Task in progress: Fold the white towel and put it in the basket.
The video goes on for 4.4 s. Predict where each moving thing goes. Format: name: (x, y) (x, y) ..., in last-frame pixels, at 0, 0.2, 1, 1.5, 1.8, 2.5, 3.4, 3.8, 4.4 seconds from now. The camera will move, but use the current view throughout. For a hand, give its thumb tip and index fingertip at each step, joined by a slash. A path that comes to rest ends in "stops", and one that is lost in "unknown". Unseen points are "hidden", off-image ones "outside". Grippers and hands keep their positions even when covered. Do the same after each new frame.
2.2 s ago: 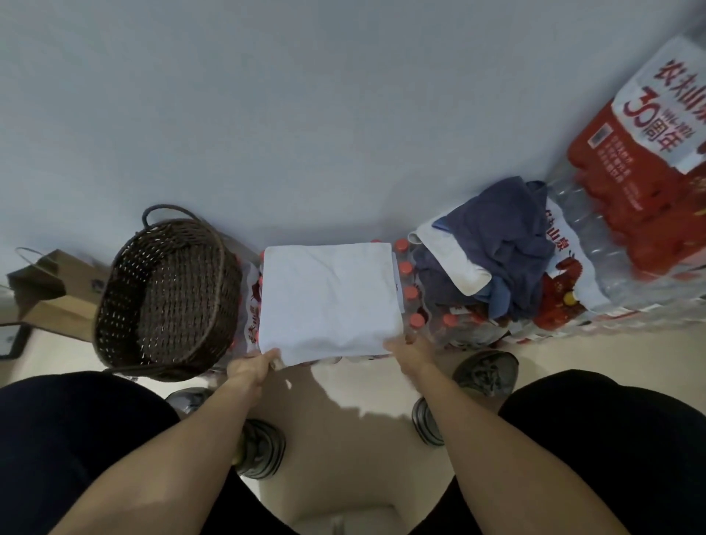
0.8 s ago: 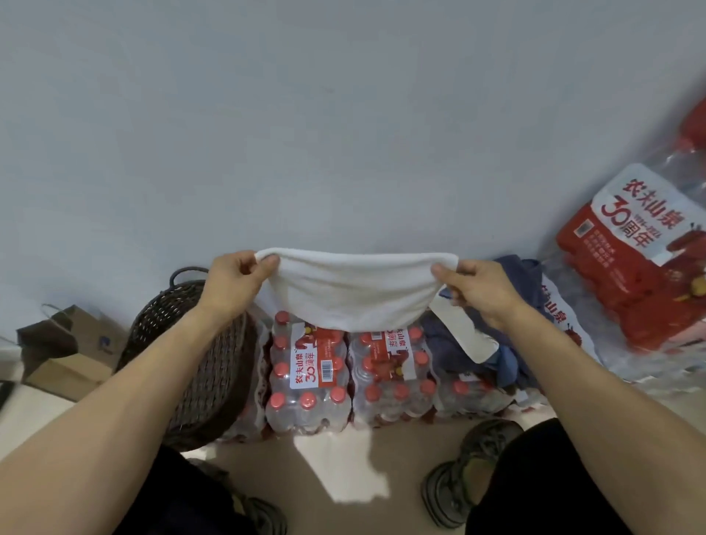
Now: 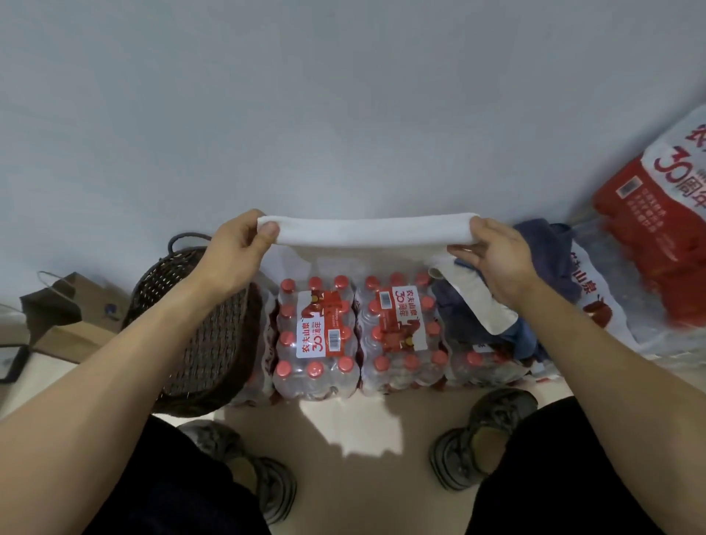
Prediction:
white towel: (368, 234) (370, 296) (377, 340) (373, 334) (373, 334) (373, 338) (371, 345) (364, 339) (349, 329)
left hand: (272, 224)/(270, 240) (294, 299)/(286, 314) (313, 313)/(310, 326) (309, 298)/(309, 309) (319, 297)/(313, 315) (300, 355)/(294, 364) (379, 350)/(371, 320) (411, 370)/(402, 341) (346, 311)/(333, 304)
right hand: (468, 223)/(459, 228) (452, 290)/(445, 288) (445, 322)/(443, 335) (445, 311)/(445, 323) (442, 312)/(447, 324) (430, 364)/(436, 371) (425, 354)/(429, 358) (428, 339)/(433, 338) (350, 336)/(363, 313)

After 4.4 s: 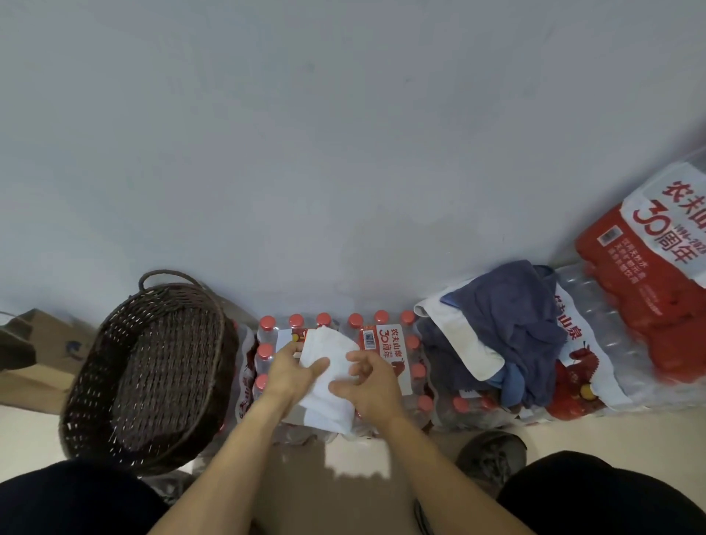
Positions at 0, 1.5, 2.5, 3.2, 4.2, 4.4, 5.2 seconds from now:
white towel: (329, 377) (343, 377) (384, 384) (379, 386) (380, 393) (378, 396) (391, 404)
left hand: (327, 357)/(313, 348) (343, 375)/(346, 350) (362, 386)/(343, 381) (370, 436)/(364, 391) (359, 380)/(344, 377) (360, 381)/(342, 369) (382, 389)/(362, 388)
right hand: (330, 387)/(344, 360) (342, 398)/(336, 334) (410, 379)/(434, 364) (378, 439)/(388, 397) (401, 375)/(412, 371) (400, 374)/(413, 375) (410, 395)/(411, 402)

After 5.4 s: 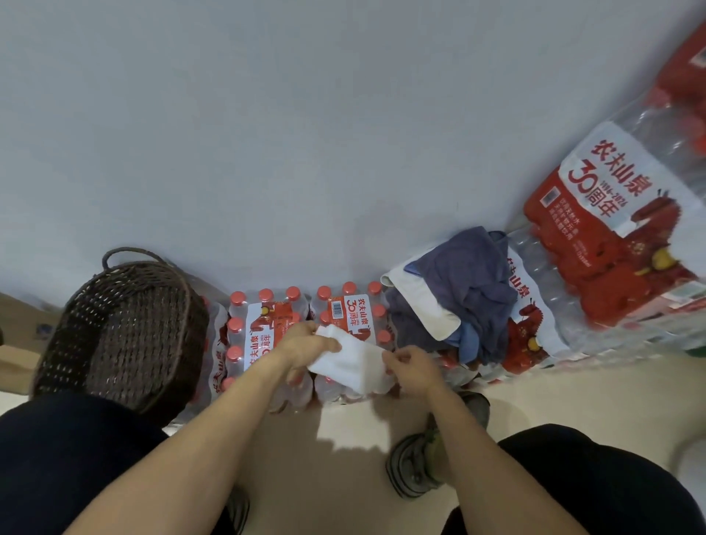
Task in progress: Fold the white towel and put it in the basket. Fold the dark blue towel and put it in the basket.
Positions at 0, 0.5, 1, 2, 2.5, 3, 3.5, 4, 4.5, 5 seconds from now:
white towel: (353, 361) (285, 346) (131, 349) (114, 398) (113, 396) (137, 390) stops
dark blue towel: (469, 281) (469, 281) (469, 281) (469, 281) (469, 281) (469, 281) (473, 276) (486, 289) (415, 275) (321, 311)
left hand: (339, 347)/(330, 334) (301, 286)/(298, 300) (119, 322)/(133, 313) (88, 380)/(105, 372) (85, 388)/(97, 381) (242, 287)/(245, 290) (433, 291)/(444, 275) (471, 279)/(459, 265) (372, 236)/(364, 211) (290, 231)/(301, 238)
right hand: (384, 350)/(390, 360) (266, 359)/(279, 327) (167, 352)/(178, 342) (145, 391)/(158, 376) (149, 385)/(133, 369) (341, 271)/(338, 255) (473, 291)/(495, 264) (462, 264)/(467, 258) (392, 252)/(388, 226) (314, 247)/(313, 248)

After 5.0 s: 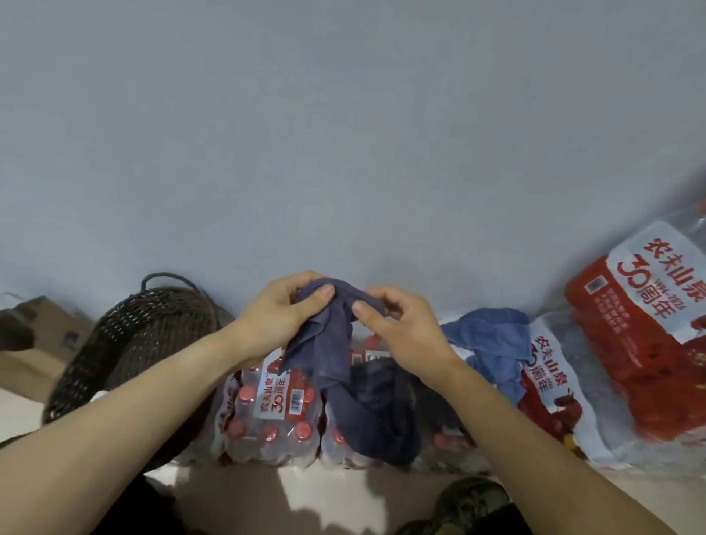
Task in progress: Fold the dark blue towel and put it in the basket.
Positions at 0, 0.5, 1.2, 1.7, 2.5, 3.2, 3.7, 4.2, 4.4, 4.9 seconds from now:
dark blue towel: (351, 373) (322, 357) (316, 397) (309, 388) (298, 374) (265, 358) (267, 383) (226, 396) (231, 420) (294, 448)
left hand: (333, 287)/(341, 293) (317, 294)/(302, 314) (297, 315)/(263, 328) (288, 353)/(263, 359) (353, 352)/(340, 293) (314, 297)/(318, 306) (253, 388)/(250, 370) (240, 368)/(235, 366) (251, 377)/(242, 378) (245, 418)/(249, 412)
right hand: (353, 305)/(351, 306) (361, 278)/(360, 287) (380, 403)/(394, 381) (376, 360)/(381, 364) (329, 310)/(326, 317) (314, 352)/(309, 300) (306, 334)/(313, 350) (262, 407)/(277, 386) (263, 436)/(274, 423) (356, 442)/(356, 439)

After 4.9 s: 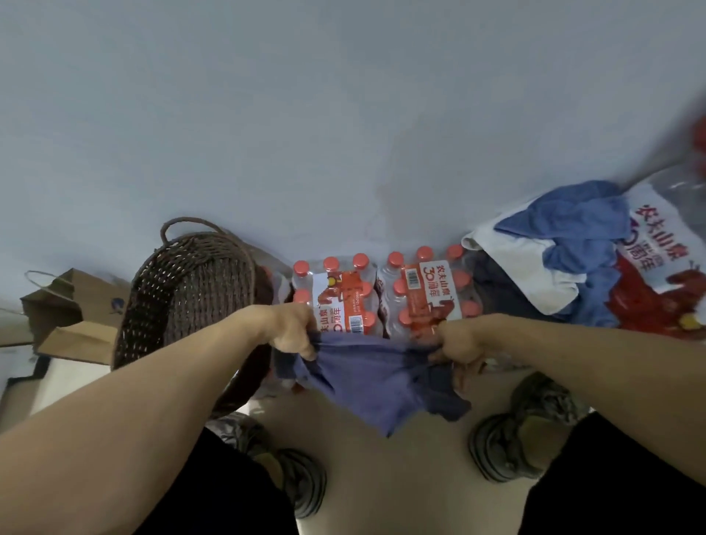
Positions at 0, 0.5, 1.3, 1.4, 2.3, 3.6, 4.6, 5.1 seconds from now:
dark blue towel: (373, 377) (384, 331) (381, 311) (380, 307) (378, 324) stops
left hand: (310, 354)/(313, 346) (329, 285)/(320, 285) (308, 257)/(287, 263) (314, 274)/(289, 278) (351, 359)/(351, 370) (329, 379)/(306, 380) (341, 293)/(315, 266) (432, 391)/(441, 347)
right hand: (430, 358)/(428, 354) (448, 275)/(451, 287) (449, 239)/(459, 251) (457, 245)/(465, 252) (434, 367)/(443, 381) (460, 314)/(461, 309) (421, 298)/(434, 267) (451, 373)/(468, 366)

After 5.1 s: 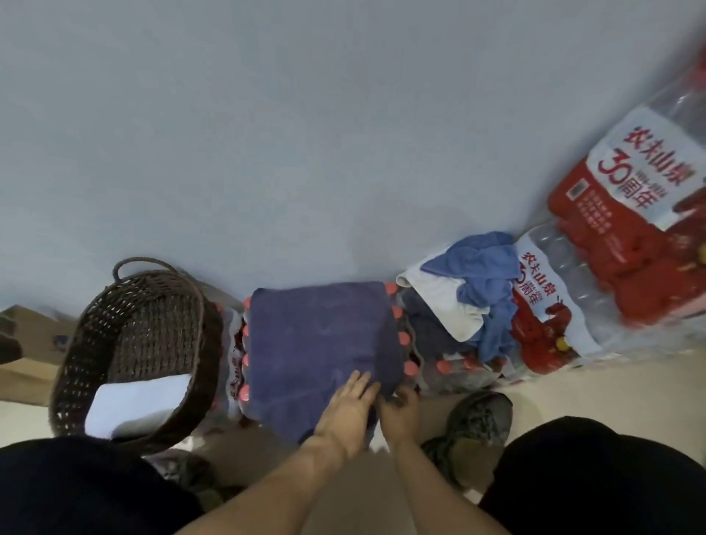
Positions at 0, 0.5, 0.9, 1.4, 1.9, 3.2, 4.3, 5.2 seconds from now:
left hand: (366, 414)/(374, 373) (371, 417)/(372, 370) (368, 412)/(373, 379) (368, 362)/(349, 363) (350, 329)/(340, 344) (349, 298)/(345, 308) (310, 368)/(277, 380) (262, 293)/(266, 300)
right hand: (382, 396)/(398, 390) (373, 420)/(383, 420) (391, 414)/(400, 417) (345, 345)/(362, 354) (361, 383)/(372, 383) (357, 301)/(361, 286) (405, 302)/(404, 320) (396, 280)/(396, 295)

